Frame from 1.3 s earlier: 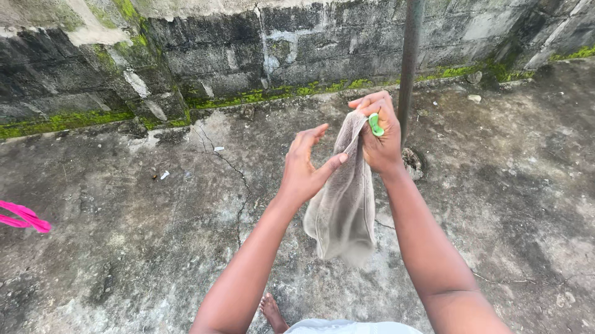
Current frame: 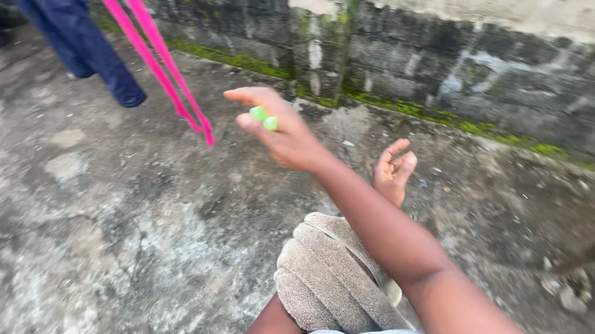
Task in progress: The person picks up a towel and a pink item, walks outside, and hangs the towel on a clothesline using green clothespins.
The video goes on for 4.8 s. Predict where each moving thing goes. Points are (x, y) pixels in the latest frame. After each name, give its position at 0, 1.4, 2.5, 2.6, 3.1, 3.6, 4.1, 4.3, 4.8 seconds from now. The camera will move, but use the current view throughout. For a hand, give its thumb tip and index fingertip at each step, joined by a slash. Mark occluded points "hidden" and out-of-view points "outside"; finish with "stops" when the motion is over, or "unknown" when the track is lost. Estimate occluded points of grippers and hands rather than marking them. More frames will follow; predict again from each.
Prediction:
beige towel: (330, 274) (122, 78) (73, 14) (79, 12) (82, 24) (137, 68) (120, 52) (94, 42) (50, 29)
pink leggings: (153, 56) (153, 56) outside outside outside (85, 46) (80, 67) (56, 58) (22, 62)
navy blue trousers: (79, 42) (79, 42) (79, 42) (79, 42) (79, 42) (79, 42) (79, 42) outside outside
bunch of green and pink clothespins: (264, 118) hidden outside outside outside outside outside outside outside
left hand: (412, 160)/(407, 145) outside outside outside outside outside outside outside outside
right hand: (244, 122)/(235, 98) outside outside outside outside outside outside outside outside

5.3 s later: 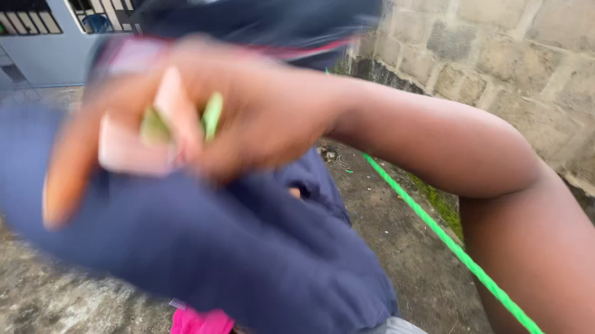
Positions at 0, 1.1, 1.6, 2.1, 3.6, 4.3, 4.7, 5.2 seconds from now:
navy blue trousers: (251, 246) (161, 249) (108, 260) (10, 251) outside outside outside outside
bunch of green and pink clothespins: (172, 125) (183, 219) (114, 122) (39, 139) outside outside outside outside
left hand: (273, 157)/(275, 149) (124, 150)/(145, 127) (43, 164)/(83, 132) outside outside outside outside outside
right hand: (456, 71)/(444, 70) (172, 214)/(159, 211) (100, 118)/(104, 105) (24, 133)/(38, 111) outside outside outside outside

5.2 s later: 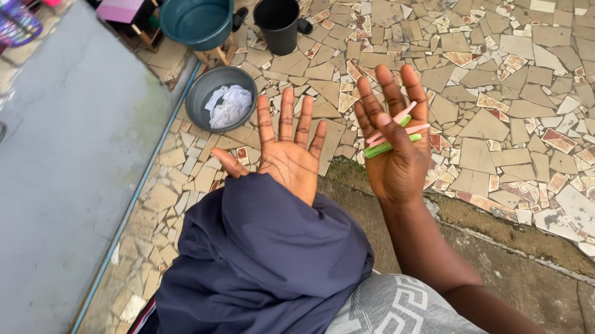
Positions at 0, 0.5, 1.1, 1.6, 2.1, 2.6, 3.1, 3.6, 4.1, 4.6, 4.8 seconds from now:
navy blue trousers: (265, 260) (250, 27) outside outside outside outside outside outside outside outside outside
bunch of green and pink clothespins: (393, 133) outside outside outside outside outside outside outside outside outside outside
left hand: (211, 152)/(264, 89) outside outside outside outside outside outside outside outside outside outside
right hand: (381, 117)/(410, 67) outside outside outside outside outside outside outside outside outside outside

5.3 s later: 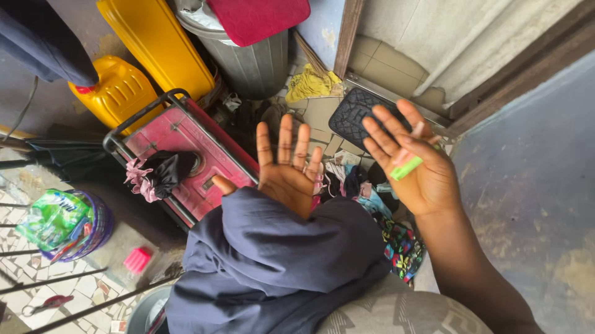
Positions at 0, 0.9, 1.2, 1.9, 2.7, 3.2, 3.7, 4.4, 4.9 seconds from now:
navy blue trousers: (274, 260) (200, 170) (199, 155) (203, 84) (283, 0) (326, 21) (312, 31) (305, 23) (245, 8)
bunch of green and pink clothespins: (409, 158) (181, 42) (127, 125) (83, 214) stops
red mat with white underside: (258, 17) (258, 17) (258, 17) (258, 17) (258, 17) (258, 17) (258, 17) outside outside
left hand: (216, 181)/(262, 121) (121, 204)/(97, 140) (153, 237)/(105, 196) (192, 161)/(151, 173) (230, 45)/(198, 57) (287, 71)/(256, 67) (281, 89)/(257, 60) (249, 70)/(218, 41) (197, 64)/(160, 49)
right hand: (405, 139)/(401, 102) (169, 46)/(153, 40) (111, 135)/(106, 131) (63, 196)/(72, 203) (263, 59)/(236, 33) (267, 42)/(237, 29) (266, 40)/(240, 19) outside unknown

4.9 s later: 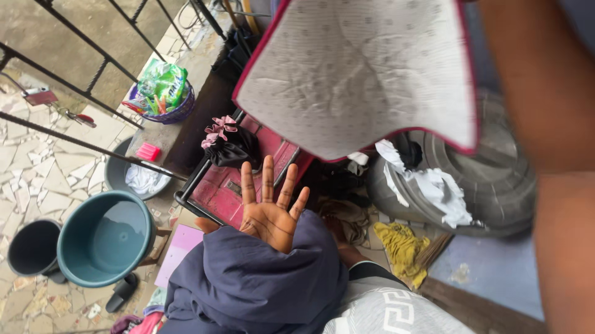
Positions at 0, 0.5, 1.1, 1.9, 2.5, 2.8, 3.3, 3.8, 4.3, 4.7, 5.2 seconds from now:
beige towel: hidden hidden hidden hidden (498, 200) (505, 199) (508, 182) (508, 182) hidden hidden hidden
navy blue trousers: (256, 278) (272, 198) (300, 183) (405, 231) (536, 102) (521, 108) (560, 128) (560, 128) hidden hidden hidden
red mat with white underside: (389, 89) (278, 31) (311, 87) (311, 87) (311, 87) (311, 87) (311, 87) (311, 87) (311, 87) (311, 87) hidden
left hand: (201, 223)/(246, 159) (205, 180)/(232, 128) (238, 149)/(257, 114) (494, 107)/(475, 79) (488, 132)/(492, 105) (531, 181)/(535, 151) (491, 191)/(484, 145) (411, 246)/(365, 219) (299, 318)/(240, 320) outside outside

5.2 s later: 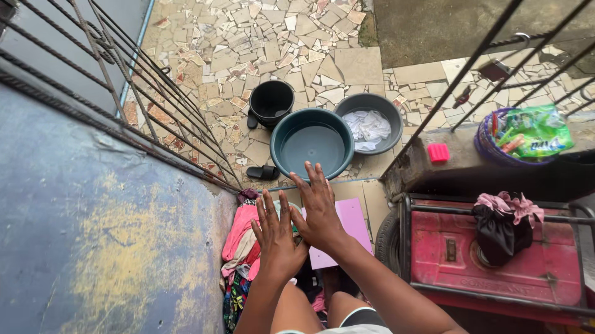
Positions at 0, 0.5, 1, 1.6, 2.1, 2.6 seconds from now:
left hand: (311, 235)/(280, 192) (313, 174)/(291, 131) (284, 99)/(279, 61) (270, 84)/(263, 52) (287, 100)/(270, 77) (312, 139)/(296, 120)
right hand: (292, 209)/(294, 174) (300, 144)/(307, 112) (282, 70)/(290, 43) (266, 59)/(273, 33) (277, 77)/(279, 56) (303, 123)/(303, 107)

